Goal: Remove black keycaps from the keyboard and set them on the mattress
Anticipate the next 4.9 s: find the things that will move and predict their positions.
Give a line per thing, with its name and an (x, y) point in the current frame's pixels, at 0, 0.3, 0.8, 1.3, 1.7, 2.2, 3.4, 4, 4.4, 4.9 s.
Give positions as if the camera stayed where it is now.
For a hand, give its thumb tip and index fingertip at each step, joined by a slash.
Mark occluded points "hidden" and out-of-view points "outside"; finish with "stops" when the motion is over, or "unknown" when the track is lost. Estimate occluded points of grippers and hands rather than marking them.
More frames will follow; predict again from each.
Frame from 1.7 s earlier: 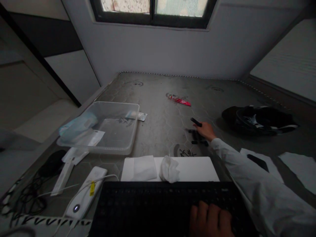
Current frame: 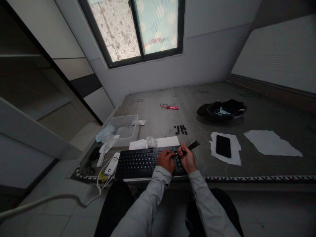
black-handled prying tool: (191, 147) (191, 147) (189, 147) (186, 145) (179, 148) hidden (182, 153) (183, 155) (182, 153) (181, 156)
right hand: (185, 142)/(184, 151) (184, 142)/(184, 151) (182, 142)/(183, 151) (178, 143)/(180, 150) (172, 145)/(174, 153) unknown

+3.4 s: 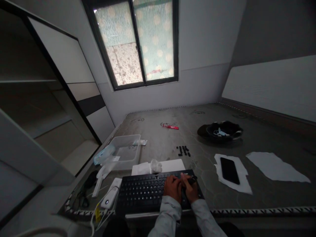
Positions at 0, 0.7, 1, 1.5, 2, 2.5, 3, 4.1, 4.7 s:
left hand: (178, 184)/(182, 184) (179, 185)/(182, 184) (179, 184)/(182, 183) (178, 184)/(182, 182) (177, 180)/(180, 180) (176, 180)/(178, 178) (178, 181)/(179, 179) (179, 183)/(180, 178) (178, 181)/(180, 176)

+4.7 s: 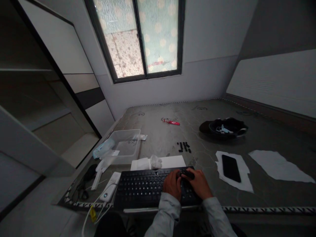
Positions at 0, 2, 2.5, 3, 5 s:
black-handled prying tool: (189, 174) (181, 142) (181, 140) (193, 135) hidden
right hand: (183, 173)/(183, 175) (179, 143)/(182, 145) (180, 142)/(183, 144) (189, 136)/(190, 138) unknown

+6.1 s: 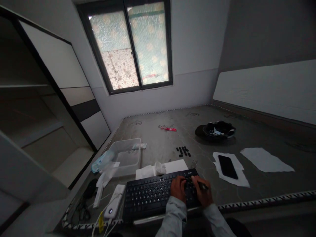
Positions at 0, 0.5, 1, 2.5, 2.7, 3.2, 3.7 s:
black-handled prying tool: (201, 186) (192, 185) stops
right hand: (191, 179)/(191, 185) (191, 183)/(185, 180) (193, 182)/(185, 178) (191, 181)/(185, 178) (192, 180)/(186, 179) (189, 180)/(185, 177) (189, 181)/(187, 180)

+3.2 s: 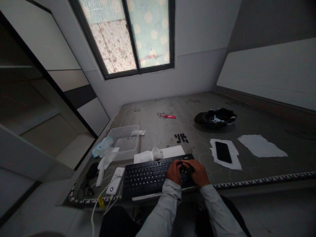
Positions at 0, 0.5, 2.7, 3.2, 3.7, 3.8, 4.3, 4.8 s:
black-handled prying tool: (189, 168) (189, 168) (178, 135) (178, 135) (178, 133) (178, 132) (197, 132) (221, 164)
right hand: (185, 165)/(181, 162) (184, 165)/(183, 164) (177, 138)/(181, 138) (177, 137)/(181, 137) (177, 135)/(181, 136) (177, 134)/(180, 135) (190, 130)/(191, 136) (211, 157)/(210, 167)

